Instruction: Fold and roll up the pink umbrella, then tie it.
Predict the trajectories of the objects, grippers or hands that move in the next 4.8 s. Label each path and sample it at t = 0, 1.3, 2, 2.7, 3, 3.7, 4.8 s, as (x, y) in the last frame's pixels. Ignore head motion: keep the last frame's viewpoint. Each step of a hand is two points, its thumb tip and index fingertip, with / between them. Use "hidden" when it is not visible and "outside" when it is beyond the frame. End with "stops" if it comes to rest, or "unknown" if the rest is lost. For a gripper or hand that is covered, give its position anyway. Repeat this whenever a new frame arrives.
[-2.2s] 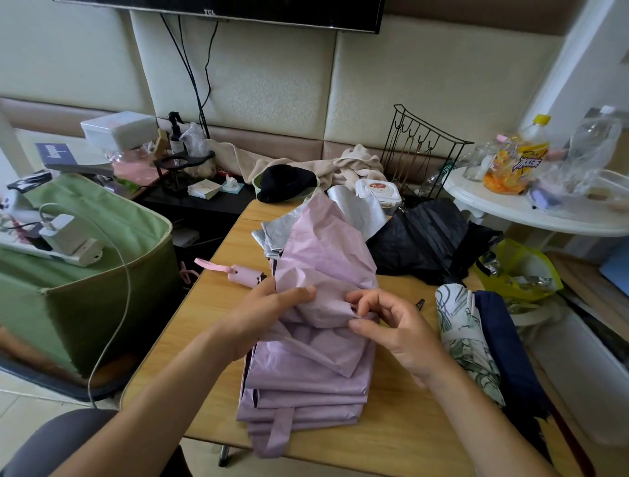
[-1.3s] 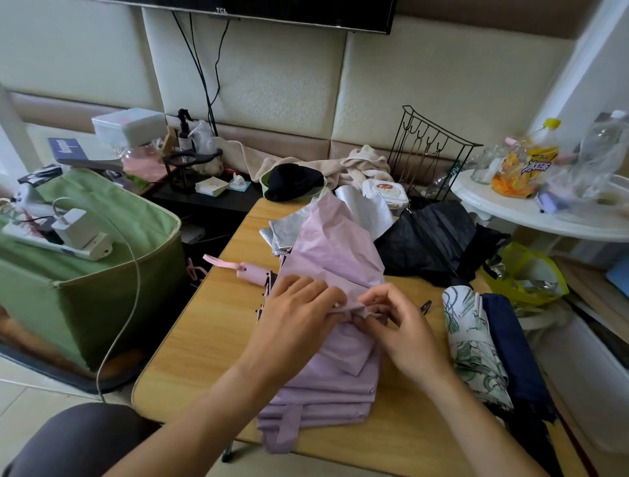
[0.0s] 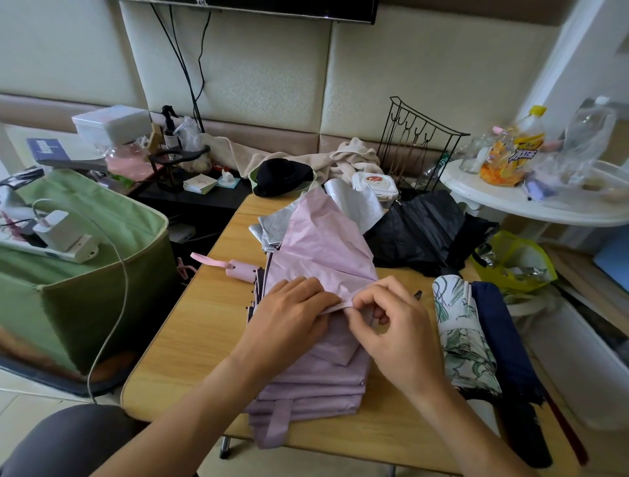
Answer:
pink folding umbrella: (329, 320) (317, 315) (317, 313) (320, 311) (318, 308) (327, 302) (309, 333)
left hand: (323, 312)/(334, 303) (286, 344)/(301, 333) (312, 362)/(310, 359) (324, 366)/(330, 309) (325, 368)/(335, 307) (326, 337)/(324, 300) (283, 277)/(285, 296)
right hand: (351, 308)/(357, 314) (353, 342)/(355, 338) (349, 346)/(349, 347) (353, 369)/(343, 374) (332, 361)/(342, 351) (366, 255)/(367, 252) (343, 314)/(345, 322)

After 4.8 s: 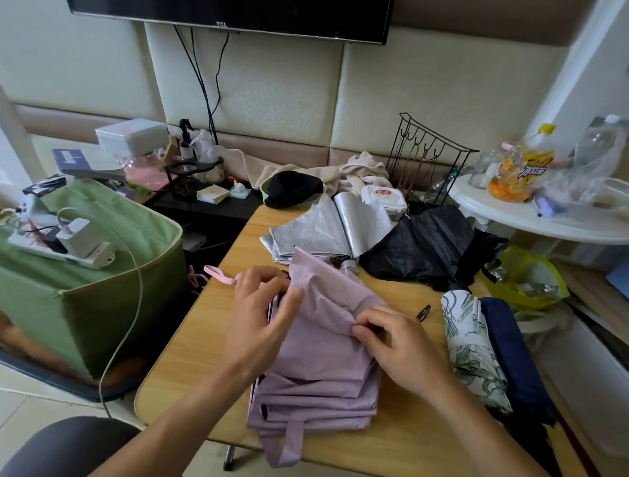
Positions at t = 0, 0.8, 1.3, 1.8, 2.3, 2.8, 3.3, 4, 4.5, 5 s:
left hand: (295, 289)/(296, 307) (297, 314)/(305, 310) (296, 314)/(299, 316) (297, 319)/(292, 324) (298, 317)/(294, 321) (296, 314)/(297, 318) (295, 312)/(300, 314) (292, 308)/(300, 309) (287, 302)/(299, 305) (285, 299)/(288, 309)
right hand: (352, 327)/(354, 335) (373, 328)/(376, 322) (367, 328)/(376, 326) (355, 332)/(355, 328) (376, 301)/(371, 302) (378, 304)/(363, 298) (363, 324)/(366, 329) (371, 312)/(374, 322) (378, 301)/(377, 326) (374, 319)/(371, 336)

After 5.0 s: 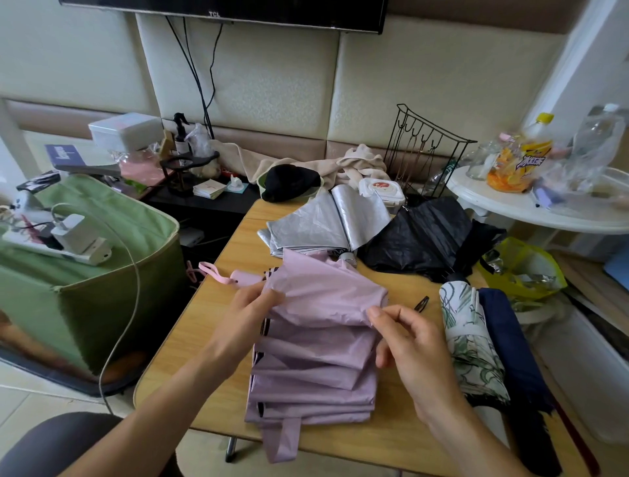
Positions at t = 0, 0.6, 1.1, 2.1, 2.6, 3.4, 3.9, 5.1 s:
pink folding umbrella: (318, 336) (319, 338) (308, 341) (326, 336) (324, 325) (315, 347) (317, 345) (316, 341)
left hand: (282, 292)/(286, 302) (267, 345)/(235, 348) (267, 337)/(238, 347) (323, 347)/(313, 332) (321, 349)/(311, 333) (289, 292)/(284, 282) (289, 264)/(277, 267) (291, 262)/(291, 285)
right hand: (371, 310)/(369, 327) (360, 362)/(374, 375) (319, 366)/(305, 318) (353, 269)/(361, 290) (355, 249)/(362, 240) (348, 317)/(346, 307) (360, 280)/(359, 292) (358, 268)/(356, 274)

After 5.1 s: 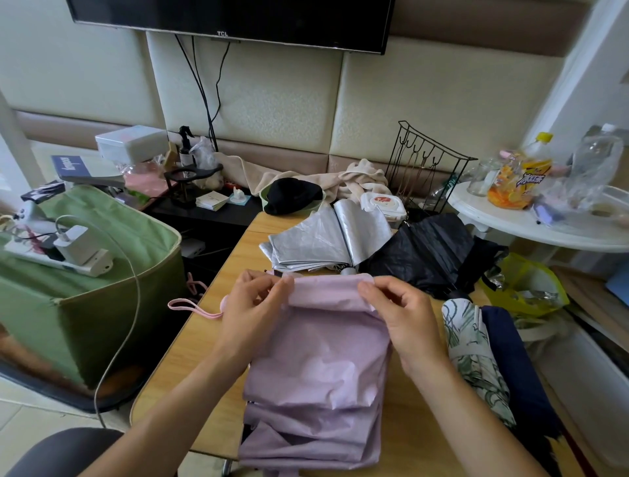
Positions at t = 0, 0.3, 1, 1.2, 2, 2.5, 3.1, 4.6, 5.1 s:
pink folding umbrella: (318, 360) (321, 361) (325, 348) (325, 349) (318, 357) (316, 365) (317, 368) (314, 380) (322, 360)
left hand: (294, 279)/(293, 301) (328, 333)/(304, 302) (328, 338)/(272, 272) (328, 337)/(279, 272) (293, 291)/(273, 261) (277, 307)/(291, 300) (281, 305)/(292, 303) (291, 324)/(295, 287) (272, 310)/(281, 291)
right hand: (361, 285)/(359, 292) (370, 278)/(369, 278) (366, 251)/(374, 252) (344, 262)/(358, 263) (341, 284)/(332, 283) (360, 318)/(362, 303) (366, 312)/(368, 310) (315, 370)/(333, 335) (325, 343)/(345, 317)

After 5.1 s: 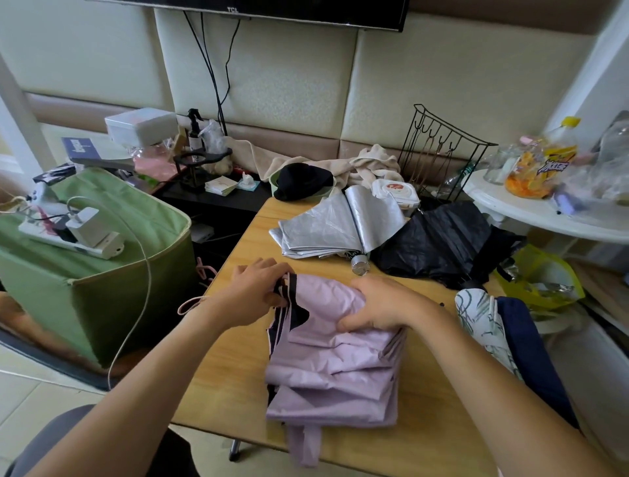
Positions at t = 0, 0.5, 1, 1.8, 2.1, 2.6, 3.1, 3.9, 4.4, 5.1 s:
pink folding umbrella: (332, 346) (336, 336) (337, 336) (338, 336) (337, 339) (339, 338) (341, 335) (346, 338) stops
left hand: (282, 296)/(291, 277) (311, 283)/(342, 281) (318, 320)/(339, 306) (309, 280)/(310, 274) (307, 283)/(305, 282) (305, 290)/(299, 278) (313, 315)/(334, 284) (323, 303)/(336, 290) (324, 304)/(338, 291) (331, 312)/(338, 306)
right hand: (336, 330)/(356, 304) (338, 320)/(351, 266) (359, 329)/(352, 325) (369, 329)/(354, 327) (369, 331)/(355, 330) (362, 340)/(351, 333) (368, 351)/(354, 325) (399, 292)/(404, 308) (400, 288)/(395, 303) (369, 322)/(371, 295)

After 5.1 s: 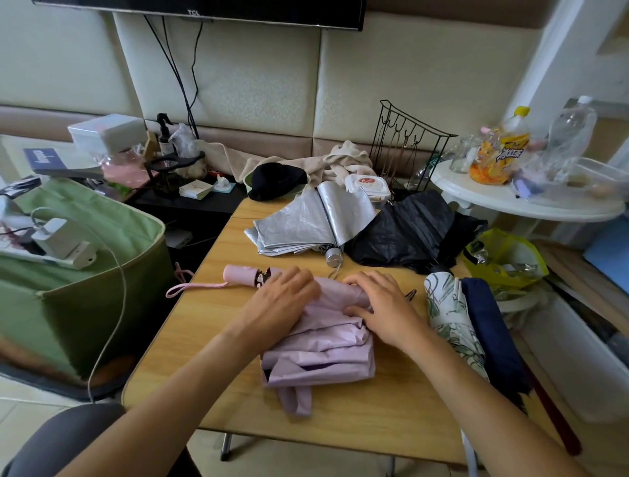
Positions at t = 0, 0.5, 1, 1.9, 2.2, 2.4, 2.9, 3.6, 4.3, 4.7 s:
pink folding umbrella: (320, 329) (318, 328) (313, 313) (314, 315) (314, 314) (320, 312) (302, 305) (302, 306) (324, 312) (321, 314)
left hand: (305, 304)/(312, 298) (306, 305)/(311, 278) (300, 290)/(303, 269) (299, 292)/(310, 269) (296, 290)/(310, 266) (324, 300)/(332, 294) (347, 315)/(338, 315) (362, 329)/(350, 331) (306, 350)/(310, 328) (306, 291)/(321, 283)
right hand: (343, 311)/(344, 285) (346, 313)/(334, 278) (345, 303)/(344, 283) (323, 283)/(335, 284) (315, 290)/(333, 285) (318, 293)/(327, 287) (321, 288)/(328, 284) (318, 293)/(329, 285) (317, 293)/(328, 285) (325, 281)/(332, 287)

